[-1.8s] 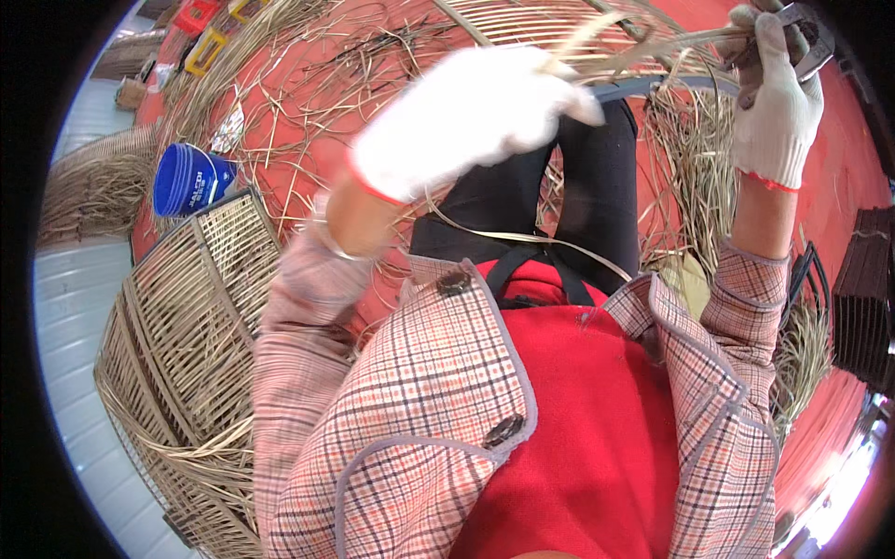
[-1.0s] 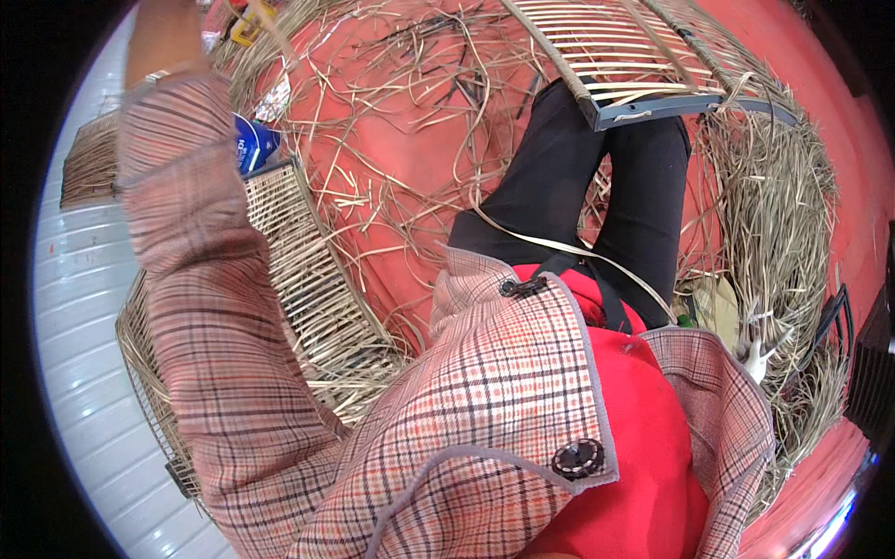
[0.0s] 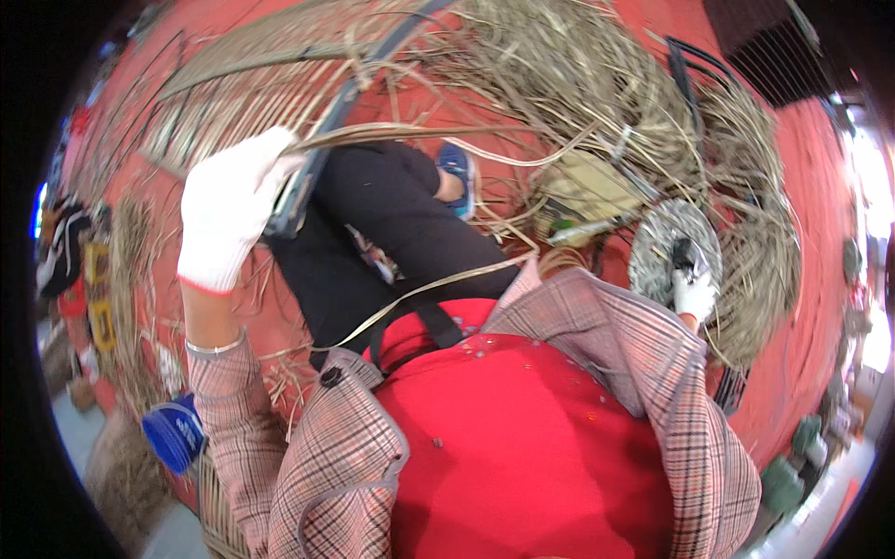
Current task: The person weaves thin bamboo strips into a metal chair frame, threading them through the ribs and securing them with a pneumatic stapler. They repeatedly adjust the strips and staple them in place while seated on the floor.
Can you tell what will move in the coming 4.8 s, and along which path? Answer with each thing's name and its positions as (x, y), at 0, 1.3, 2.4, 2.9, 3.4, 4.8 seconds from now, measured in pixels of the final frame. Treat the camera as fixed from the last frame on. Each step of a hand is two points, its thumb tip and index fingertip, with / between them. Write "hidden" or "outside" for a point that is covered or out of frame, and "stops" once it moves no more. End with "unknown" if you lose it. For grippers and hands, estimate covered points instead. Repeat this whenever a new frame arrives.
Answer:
long thin bamboo strips: (420, 134) (303, 47) (319, 330) (311, 204) (319, 233) (175, 174)
right hand: (676, 268)/(703, 269) (753, 101)/(743, 104) unknown

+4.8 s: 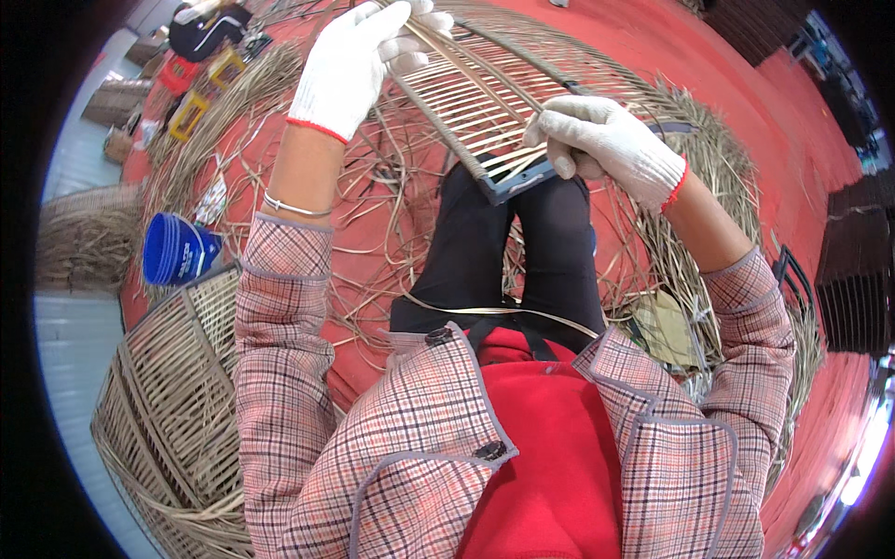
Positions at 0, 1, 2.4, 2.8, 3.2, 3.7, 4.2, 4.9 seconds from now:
long thin bamboo strips: (482, 73) hidden (402, 271) (435, 255) outside (577, 121) (519, 170) (482, 210)
left hand: (399, 1)/(424, 7) outside (106, 247)/(114, 241) (120, 142)/(130, 142) outside (563, 141)/(568, 110) (523, 228)/(524, 201) (501, 212)/(513, 216)
right hand: (540, 116)/(532, 141) (293, 13)/(317, 49) unknown

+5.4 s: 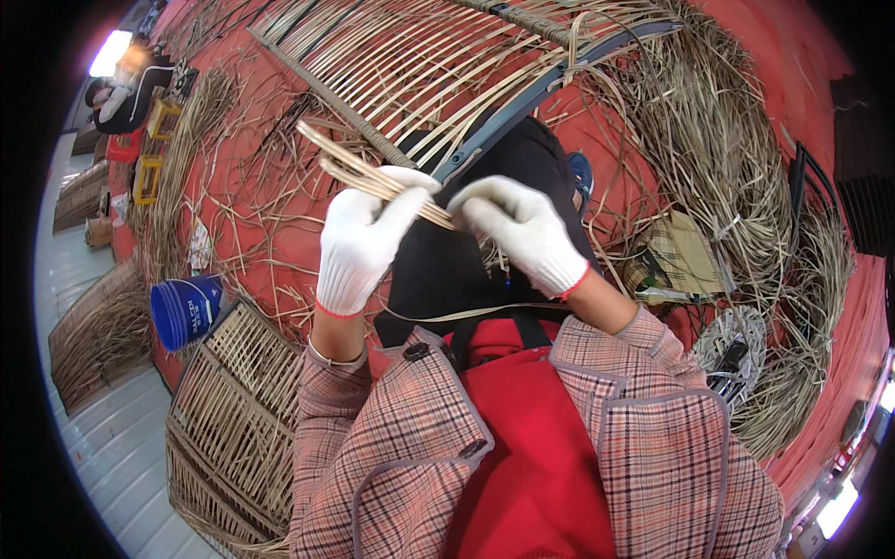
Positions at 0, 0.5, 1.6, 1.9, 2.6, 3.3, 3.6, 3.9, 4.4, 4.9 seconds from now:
woven metal chair frame: (447, 49) (436, 24) (315, 10) outside outside (432, 66) (445, 77) (437, 95) stops
long thin bamboo strips: (385, 189) (372, 120) (262, 145) (226, 65) (271, 116) (323, 169) (345, 164) (429, 188) (439, 249) (504, 276)
left hand: (414, 196)/(425, 190) (381, 149)/(412, 145) (257, 149)/(270, 133) (230, 58)/(258, 40) (306, 117)/(308, 105) (342, 206)/(352, 201) (376, 178)/(389, 167) (468, 208)/(491, 179) (552, 263)/(558, 240) (351, 267)/(352, 260)
right hand: (475, 201)/(464, 205) (581, 46)/(541, 52) (481, 84)/(460, 36) (432, 109)/(454, 91) (373, 34)/(387, 50) (447, 160)/(451, 174) (471, 195)/(465, 194) (534, 250)/(527, 229) (555, 249)/(548, 237) (661, 215)/(654, 220)

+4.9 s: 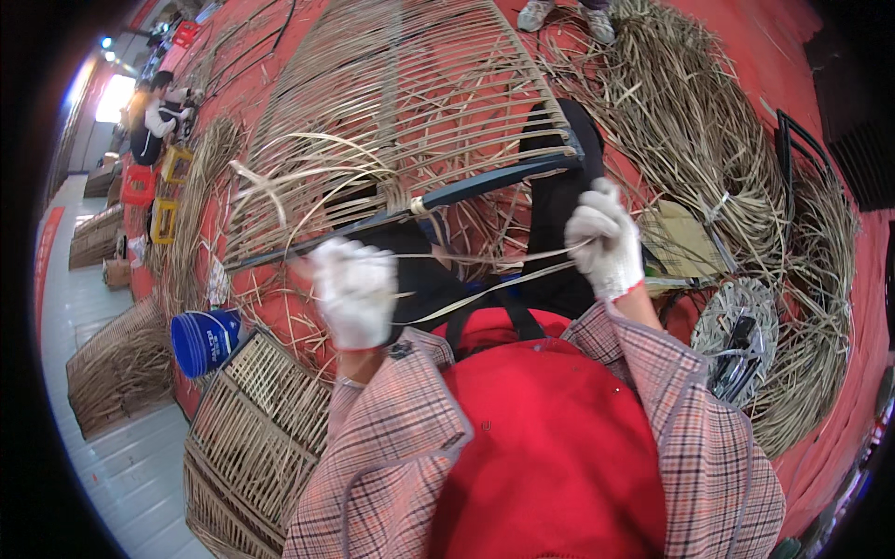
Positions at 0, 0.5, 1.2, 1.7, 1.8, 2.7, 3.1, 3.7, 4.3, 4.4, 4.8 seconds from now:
woven metal chair frame: (392, 112) (392, 112) (407, 82) (408, 84) (409, 86) (405, 92) (406, 94) (405, 101) (391, 107) stops
long thin bamboo strips: (468, 257) (494, 301) (520, 208) (516, 185) (517, 185) (482, 195) (481, 193) (484, 191) (489, 192) (489, 193) (501, 194)
left hand: (338, 263)/(340, 257) (260, 431)/(266, 430) (520, 178)/(526, 157) (516, 172)/(525, 150) (515, 171)/(525, 149) (509, 156)/(520, 146) (510, 154)/(522, 144) (515, 149)/(526, 138) (514, 160)/(524, 134) (514, 165)/(522, 132) (522, 158)/(519, 136)
right hand: (617, 185)/(609, 190) (579, 190)/(574, 186) (529, 189)/(523, 179) (530, 180)/(522, 167) (529, 180)/(523, 167) (527, 175)/(524, 176) (531, 171)/(530, 176) (531, 159)/(537, 158) (528, 167)/(527, 167) stops

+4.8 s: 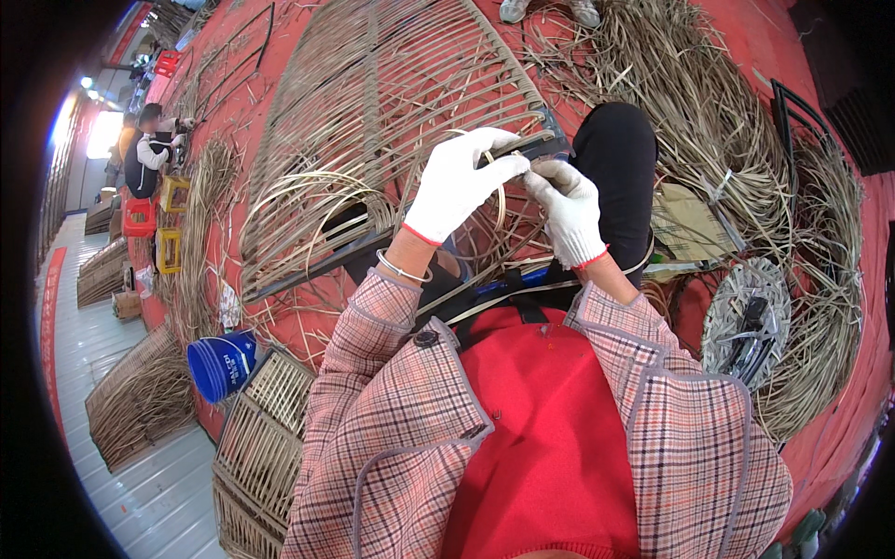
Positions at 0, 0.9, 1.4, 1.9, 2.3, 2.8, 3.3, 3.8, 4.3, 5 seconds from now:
woven metal chair frame: (378, 129) (382, 111) (368, 125) (363, 131) (362, 126) (364, 130) (365, 143) (363, 153) (364, 161) (369, 188)
long thin bamboo strips: (501, 203) (516, 201) (522, 212) (525, 216) (530, 207) (530, 211) (531, 212) (530, 216) (526, 227) (426, 236)
black pneumatic stapler: hidden hidden hidden hidden hidden hidden hidden hidden (758, 248) (627, 167)
left hand: (517, 165)/(513, 141) (528, 171)/(518, 147) (529, 176)/(508, 153) (528, 173)/(505, 156) (528, 178)/(501, 160) (527, 177)/(504, 154) (526, 177)/(500, 155) (530, 180)/(505, 154) (532, 179)/(505, 153) (541, 180)/(511, 152)
right hand: (527, 176)/(524, 172) (531, 182)/(528, 179) (531, 184)/(528, 180) (533, 185)/(531, 178) (602, 233)/(605, 204) (743, 284)/(757, 272) (730, 365)/(740, 363) (745, 360)/(753, 357) (737, 306)/(746, 291) (626, 232)/(644, 217)

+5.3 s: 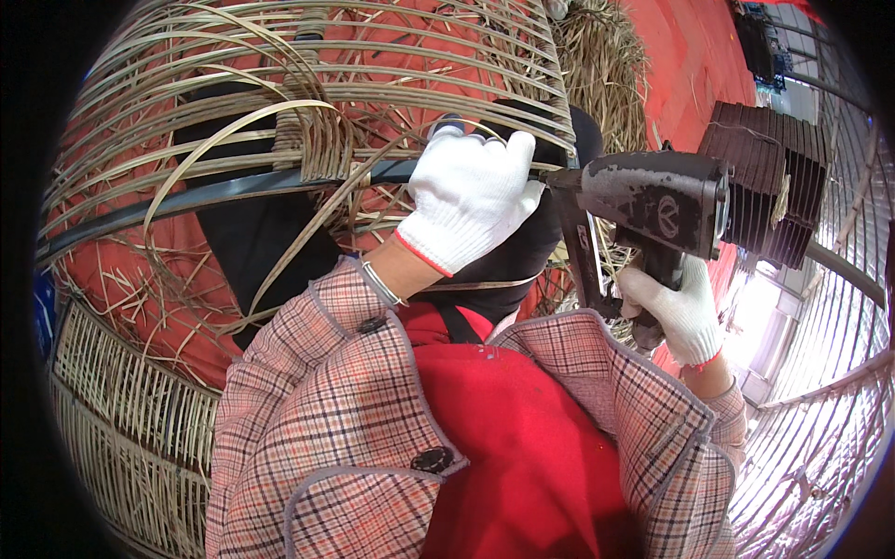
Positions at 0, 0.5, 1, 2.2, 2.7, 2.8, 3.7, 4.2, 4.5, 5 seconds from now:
woven metal chair frame: (308, 91) (319, 77) (356, 82) (530, 68) (530, 68) (515, 63) (506, 38) (508, 40) (516, 46) (504, 37)
long thin bamboo strips: (350, 189) (361, 181) (379, 183) (541, 250) (532, 232) (524, 210) (483, 189) (489, 205) (491, 205) (483, 206)
black pneumatic stapler: (643, 226) (649, 202) (654, 203) (600, 343) stops
left hand: (530, 184)/(524, 142) (541, 188)/(534, 153) (554, 191)/(544, 163) (509, 248)/(523, 228) (515, 213)/(510, 177) (524, 171)/(516, 131) (524, 136)/(506, 133) (529, 131)/(513, 124) (533, 135)/(517, 132) (528, 134)/(510, 129)
right hand: (619, 274)/(624, 271) (646, 255)/(649, 257) (649, 256)/(658, 245) (576, 297)/(589, 285) (553, 212)/(538, 203) (540, 204)/(526, 194) (509, 159)/(503, 144) (528, 149)/(518, 147) stops

